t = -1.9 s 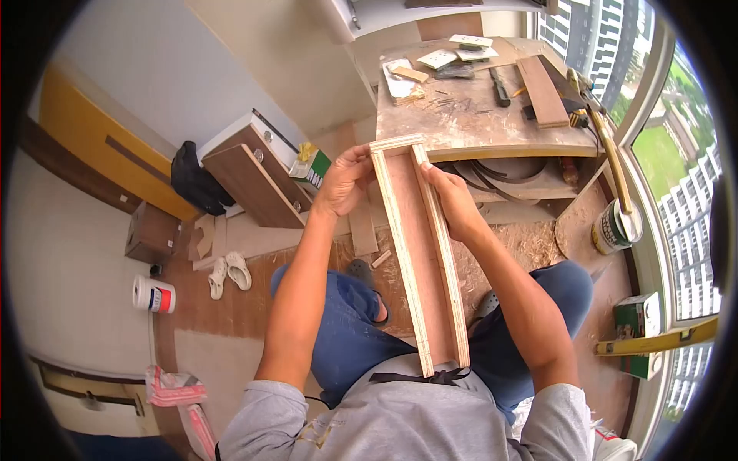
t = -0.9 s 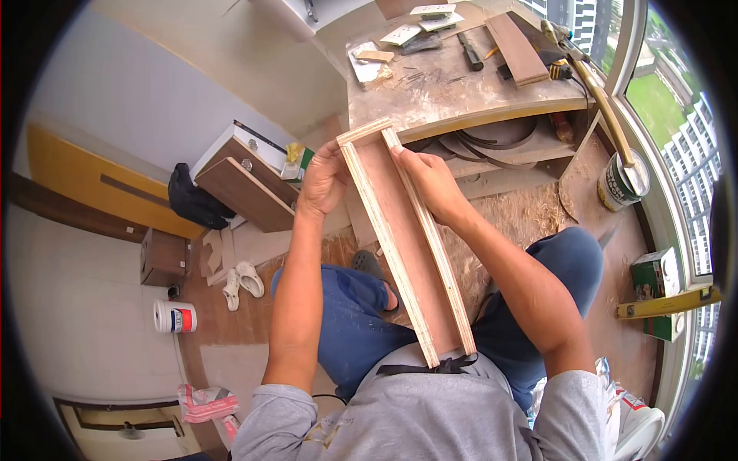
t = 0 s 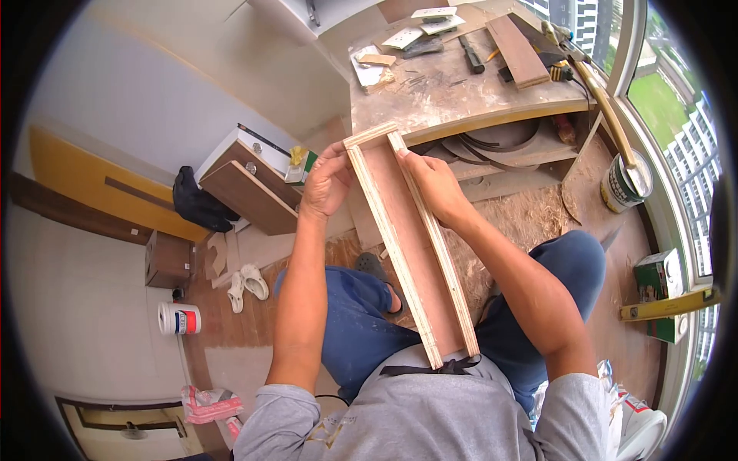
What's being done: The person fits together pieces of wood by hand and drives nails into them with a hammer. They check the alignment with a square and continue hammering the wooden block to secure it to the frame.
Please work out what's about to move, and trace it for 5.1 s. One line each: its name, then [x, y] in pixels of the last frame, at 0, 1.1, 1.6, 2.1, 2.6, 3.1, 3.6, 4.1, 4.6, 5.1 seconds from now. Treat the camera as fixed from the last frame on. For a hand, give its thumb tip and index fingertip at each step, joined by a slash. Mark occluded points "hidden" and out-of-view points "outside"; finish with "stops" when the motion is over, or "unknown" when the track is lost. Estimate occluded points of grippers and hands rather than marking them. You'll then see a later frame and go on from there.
plywood channel frame with end block: [414, 244] [411, 244] [412, 244] [410, 246] [411, 247] [412, 247] [413, 243] [391, 225] [378, 211] [378, 192]
left hand: [342, 151]/[352, 138] [339, 142]/[353, 141] [345, 149]/[352, 142] [343, 150]/[352, 143] [345, 149]/[349, 146] [345, 148]/[355, 145] [330, 151]/[346, 139] [298, 148]/[313, 119] [355, 163]/[331, 142] [333, 134]/[339, 129]
right hand: [403, 151]/[407, 172] [402, 151]/[404, 171] [402, 151]/[402, 169] [401, 154]/[403, 176] [401, 156]/[402, 178] [401, 158]/[405, 173] [407, 151]/[398, 167] [401, 121]/[392, 144] [362, 132]/[374, 127] [346, 143]/[378, 115]

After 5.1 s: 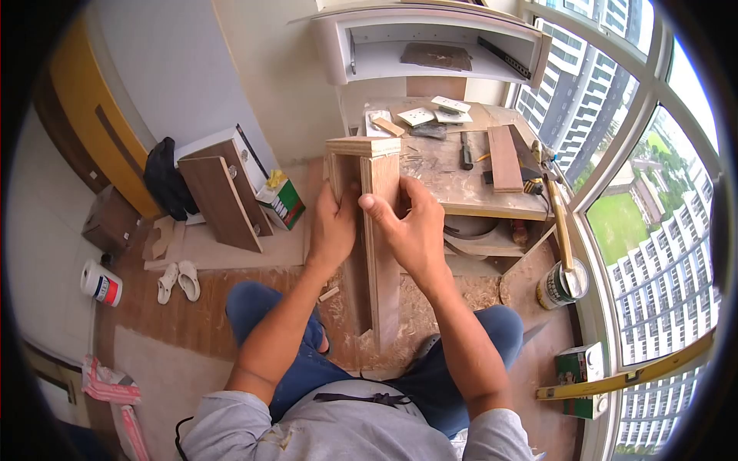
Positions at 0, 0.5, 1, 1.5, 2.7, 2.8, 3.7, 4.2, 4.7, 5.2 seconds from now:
plywood channel frame with end block: [374, 240] [351, 243] [342, 238] [332, 234] [352, 256] [354, 257] stops
left hand: [352, 181]/[354, 178] [353, 171]/[367, 169] [353, 182]/[376, 169] [327, 194]/[353, 180] [353, 275]/[349, 254] [356, 276]/[351, 255] [324, 275]/[318, 272] [312, 261]/[308, 235] [373, 230]/[372, 222] [389, 200]/[392, 205]
right hand: [368, 194]/[393, 182] [390, 179]/[394, 159] [382, 191]/[385, 163] [345, 253]/[355, 192] [357, 273]/[367, 251] [358, 274]/[369, 252] [405, 273]/[403, 269] [453, 164]/[452, 164] [457, 159]/[457, 161] [491, 206]/[492, 201]

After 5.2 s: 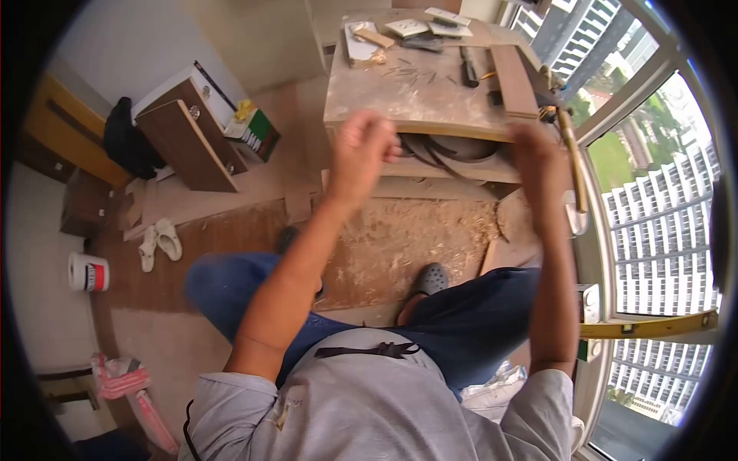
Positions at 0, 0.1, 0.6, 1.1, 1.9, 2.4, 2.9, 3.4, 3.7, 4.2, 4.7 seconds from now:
claw hammer with wooden handle: [567, 136] [567, 136] [585, 145] [630, 228] [419, 215] [397, 201] [394, 193] [394, 193] [392, 200] [397, 203] [458, 151]
left hand: [389, 120]/[392, 127] [335, 122]/[337, 125] [357, 171]/[356, 169] [355, 171]/[354, 171] [355, 170]/[354, 169] [354, 173]/[355, 168] [353, 172]/[354, 169] [354, 173]/[353, 170] [354, 175]/[354, 173] [353, 175]/[355, 173] [335, 165]/[324, 154]
right hand: [513, 133]/[512, 127] [578, 132]/[584, 128] [582, 161]/[584, 159] [642, 226]/[625, 193] [407, 231]/[413, 228] [392, 214]/[402, 209] [387, 212]/[402, 212] [390, 210]/[405, 211] [392, 216]/[406, 217] [397, 220]/[410, 222] [457, 172]/[463, 169]

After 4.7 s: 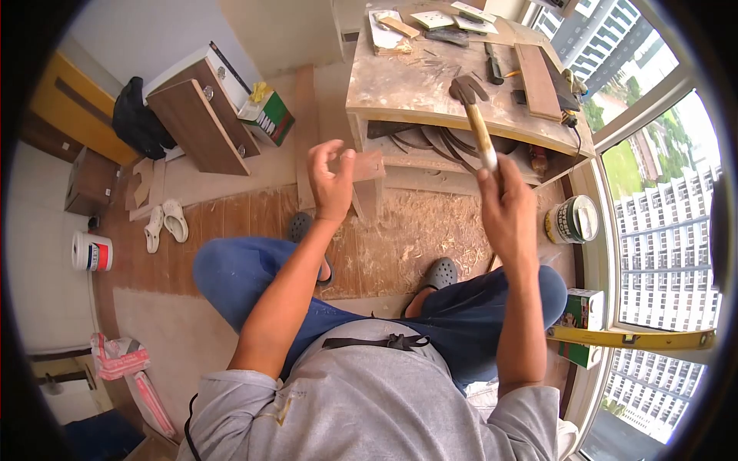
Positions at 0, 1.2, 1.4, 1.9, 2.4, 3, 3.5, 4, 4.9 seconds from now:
plywood channel frame with end block: [367, 179] [366, 182] [367, 190] [347, 241] [341, 259] [344, 259] [344, 261] [342, 239] [361, 192]
claw hammer with wooden handle: [485, 148] [500, 120] stops
small metal nail: hidden hidden hidden [374, 281] [361, 325] [364, 323] [357, 316] hidden hidden
left hand: [356, 153]/[344, 141] [363, 166]/[350, 161] [363, 171]/[351, 165] [341, 264]/[314, 219] [333, 314]/[344, 289] [335, 308]/[346, 281] [333, 301]/[342, 273] [333, 238]/[339, 209] [361, 179]/[357, 171]
right hand: [484, 169]/[489, 166] [464, 137]/[473, 124] [382, 209]/[388, 171] [369, 241]/[357, 210] [366, 264]/[349, 239] [369, 269]/[354, 240] [366, 270]/[354, 240] [362, 246]/[355, 213] [394, 200]/[393, 184]

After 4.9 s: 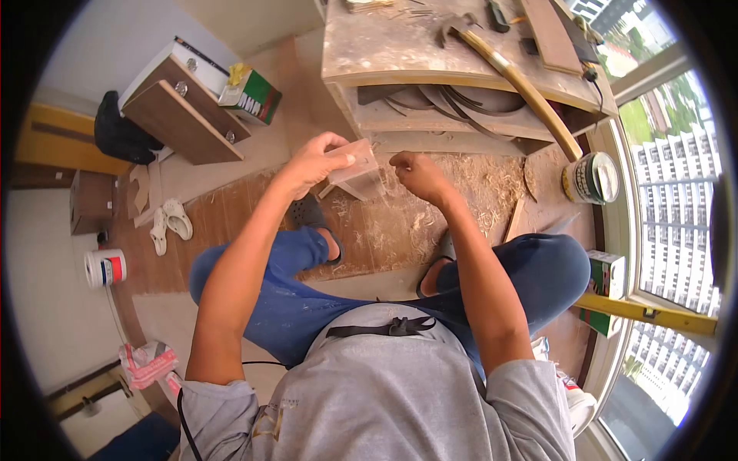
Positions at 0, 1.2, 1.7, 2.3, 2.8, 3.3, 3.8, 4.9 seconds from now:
claw hammer with wooden handle: [514, 76] [511, 97] [416, 167] [426, 226] [416, 229] [414, 229] [417, 225] [499, 75]
left hand: [353, 156]/[349, 146] [354, 157]/[346, 150] [355, 158]/[346, 147] [332, 155]/[322, 150] [344, 157]/[338, 154] [344, 155]/[343, 153] [342, 153]/[342, 153] [360, 177]/[354, 130]
right hand: [395, 173]/[392, 154] [493, 109]/[488, 94] [389, 161]/[398, 157] [428, 191]/[411, 202] [416, 193]/[404, 209] [409, 194]/[397, 208] [415, 190]/[402, 204] [489, 85]/[495, 71]

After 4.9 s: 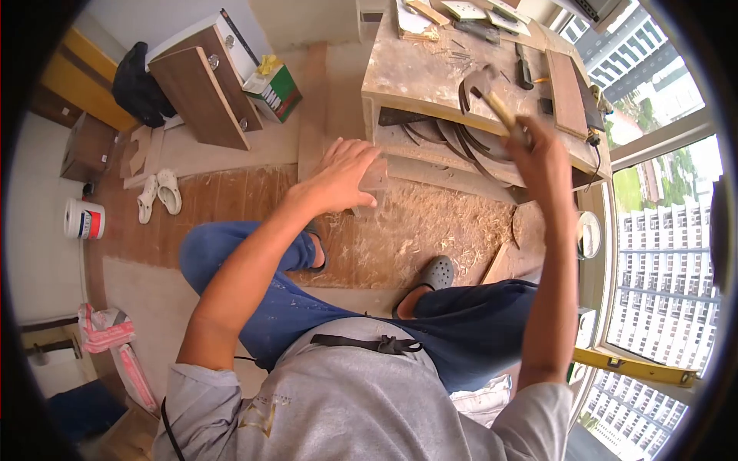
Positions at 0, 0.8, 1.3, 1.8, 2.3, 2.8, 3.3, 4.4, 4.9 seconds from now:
plywood channel frame with end block: [371, 184] [388, 179] [376, 180] [375, 177] [371, 175] [371, 177] [365, 179] stops
left hand: [372, 190]/[377, 146] [378, 188]/[383, 156] [378, 192]/[385, 159] [381, 189]/[385, 155] [375, 172]/[382, 156] [375, 167]/[383, 157] [372, 162]/[380, 150] [371, 169]/[378, 155] [370, 168]/[378, 157]
right hand: [509, 134]/[516, 123] [515, 105]/[523, 87] [378, 201]/[383, 169] [379, 196]/[383, 168] [379, 196]/[382, 168] [378, 196]/[381, 167] [373, 191]/[378, 161] [383, 187]/[384, 175] [375, 187]/[380, 178]

